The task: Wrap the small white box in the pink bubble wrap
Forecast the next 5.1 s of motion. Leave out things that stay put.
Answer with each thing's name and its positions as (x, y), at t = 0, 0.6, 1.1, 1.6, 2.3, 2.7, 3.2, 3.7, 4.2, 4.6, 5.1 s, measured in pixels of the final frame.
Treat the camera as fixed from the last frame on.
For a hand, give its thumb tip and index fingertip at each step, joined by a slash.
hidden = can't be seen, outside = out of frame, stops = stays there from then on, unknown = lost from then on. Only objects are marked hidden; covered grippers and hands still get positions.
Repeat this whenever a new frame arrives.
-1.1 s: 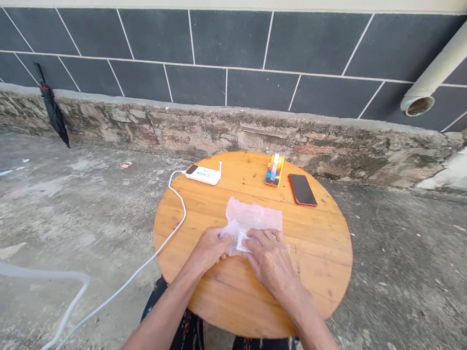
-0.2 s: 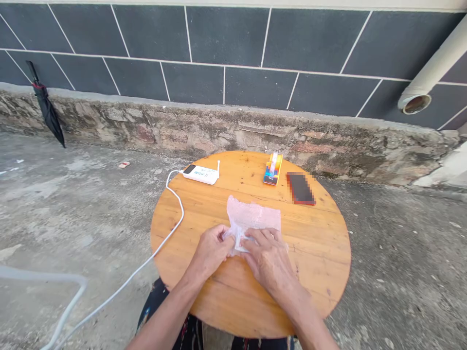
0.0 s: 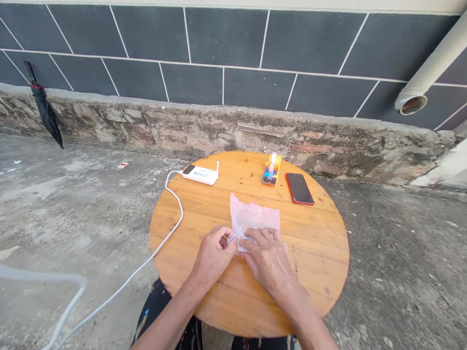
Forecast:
pink bubble wrap: (253, 222) (253, 223) (250, 222) (255, 234) (258, 234) (257, 232) (258, 232) (257, 231) (255, 229) (250, 225) (249, 224)
left hand: (235, 240)/(235, 244) (235, 250)/(244, 250) (233, 255)/(248, 252) (233, 253)/(250, 249) (233, 255)/(255, 251) (241, 255)/(256, 255) (246, 255)/(254, 260) (246, 254)/(253, 263) (236, 254)/(254, 246) (232, 254)/(247, 248) (234, 253)/(244, 259)
right hand: (245, 251)/(240, 248) (249, 252)/(242, 229) (251, 252)/(240, 230) (278, 261)/(268, 256) (289, 269)/(287, 268) (279, 260)/(278, 263) (273, 255)/(275, 270) (270, 248)/(273, 261) (259, 248)/(258, 249) (250, 248)/(250, 245) (246, 251)/(246, 245)

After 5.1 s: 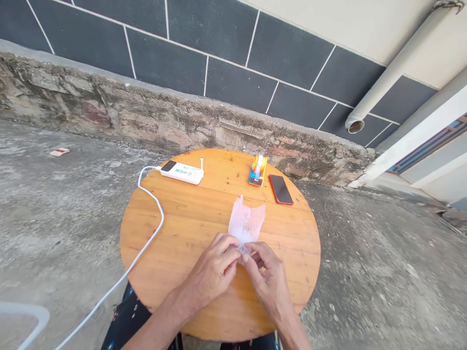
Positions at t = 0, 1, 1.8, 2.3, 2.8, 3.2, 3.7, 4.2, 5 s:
pink bubble wrap: (246, 227) (247, 230) (248, 236) (248, 237) (249, 240) (249, 241) (246, 241) (245, 241) (245, 237)
left hand: (232, 259)/(243, 264) (231, 261)/(247, 253) (230, 265)/(245, 269) (237, 265)/(241, 270) (234, 264)/(240, 273) (234, 262)/(241, 273) (236, 265)/(247, 264) stops
right hand: (246, 255)/(243, 249) (247, 257)/(239, 236) (248, 266)/(241, 245) (252, 274)/(245, 246) (266, 254)/(257, 245) (261, 246)/(251, 245) (256, 244)/(248, 248) (251, 241)/(246, 238) (254, 272)/(248, 248)

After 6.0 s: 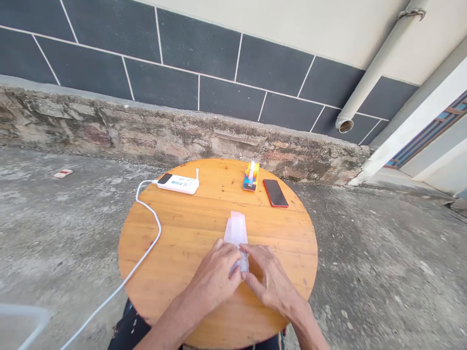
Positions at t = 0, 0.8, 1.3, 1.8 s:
right hand: (246, 275)/(242, 248) (250, 239)/(238, 235) (254, 242)/(241, 242) (256, 246)/(240, 245)

